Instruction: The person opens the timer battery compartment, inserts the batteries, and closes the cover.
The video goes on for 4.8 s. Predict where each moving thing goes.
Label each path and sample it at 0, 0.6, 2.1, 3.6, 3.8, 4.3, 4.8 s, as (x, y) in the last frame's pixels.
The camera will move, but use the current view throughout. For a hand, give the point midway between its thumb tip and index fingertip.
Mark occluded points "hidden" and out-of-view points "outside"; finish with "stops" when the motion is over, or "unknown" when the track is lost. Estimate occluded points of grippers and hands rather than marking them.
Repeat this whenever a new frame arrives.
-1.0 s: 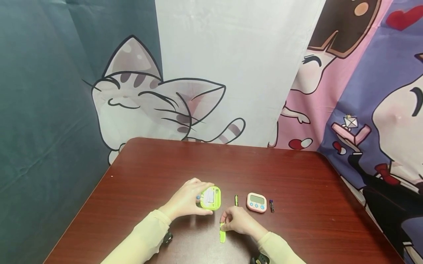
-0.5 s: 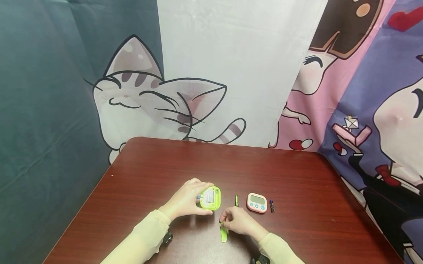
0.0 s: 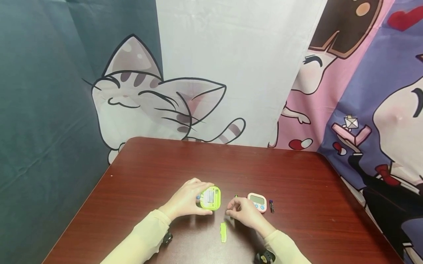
green and black battery: (236, 197) (237, 200) (228, 195) (219, 200) stops
right hand: (227, 213) (233, 204) (226, 197) (218, 202) stops

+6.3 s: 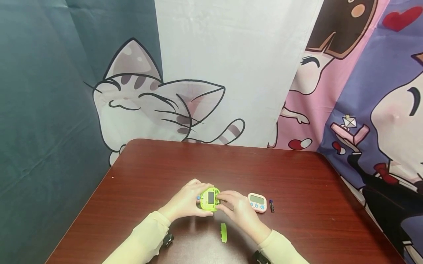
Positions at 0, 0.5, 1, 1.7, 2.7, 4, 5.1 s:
right hand: (216, 204) (215, 202) (216, 200) (215, 201) (215, 204) (220, 205) (223, 230)

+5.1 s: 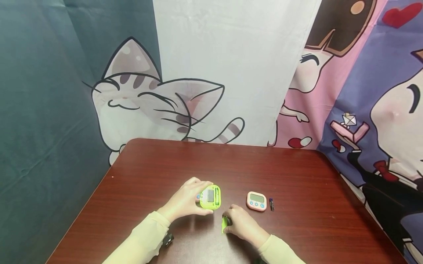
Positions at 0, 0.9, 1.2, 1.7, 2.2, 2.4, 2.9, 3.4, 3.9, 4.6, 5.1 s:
lime green battery cover: (225, 224) (223, 222) (224, 211) (224, 199) (221, 199) (221, 200) stops
right hand: (223, 228) (221, 220) (222, 207) (223, 196) (222, 198) (221, 198) (222, 197) (222, 198) (220, 199) (220, 202) (220, 206)

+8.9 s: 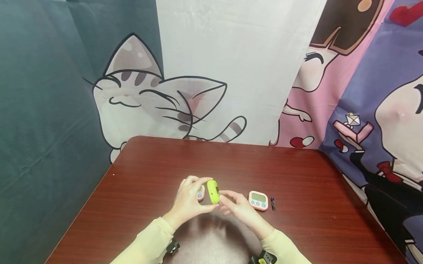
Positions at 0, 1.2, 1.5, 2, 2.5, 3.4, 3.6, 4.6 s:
lime green digital timer: (213, 192) (215, 200) (215, 200) (216, 200) (221, 197) (228, 201) (228, 200) (229, 197)
left hand: (214, 194) (216, 201) (216, 202) (218, 198) (217, 200) (221, 203) stops
right hand: (217, 197) (215, 201) (215, 202) (217, 201) (224, 195) (228, 202) stops

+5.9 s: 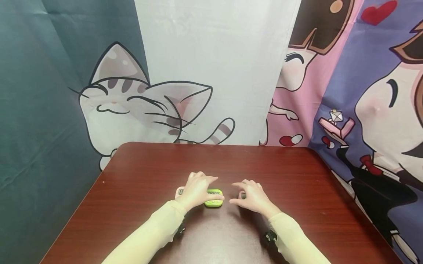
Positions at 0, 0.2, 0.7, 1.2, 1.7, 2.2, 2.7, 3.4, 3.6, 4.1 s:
pink digital timer with blue buttons: (243, 196) (243, 196) (246, 200) (246, 200) (246, 199) (242, 199) (240, 197) (237, 198) (235, 200) (234, 201)
left hand: (220, 189) (224, 191) (235, 196) (239, 199) (242, 203) (239, 204) (238, 199) (239, 193) (237, 195) (236, 198)
right hand: (231, 195) (238, 197) (249, 203) (251, 204) (250, 203) (248, 203) (246, 201) (243, 200) stops

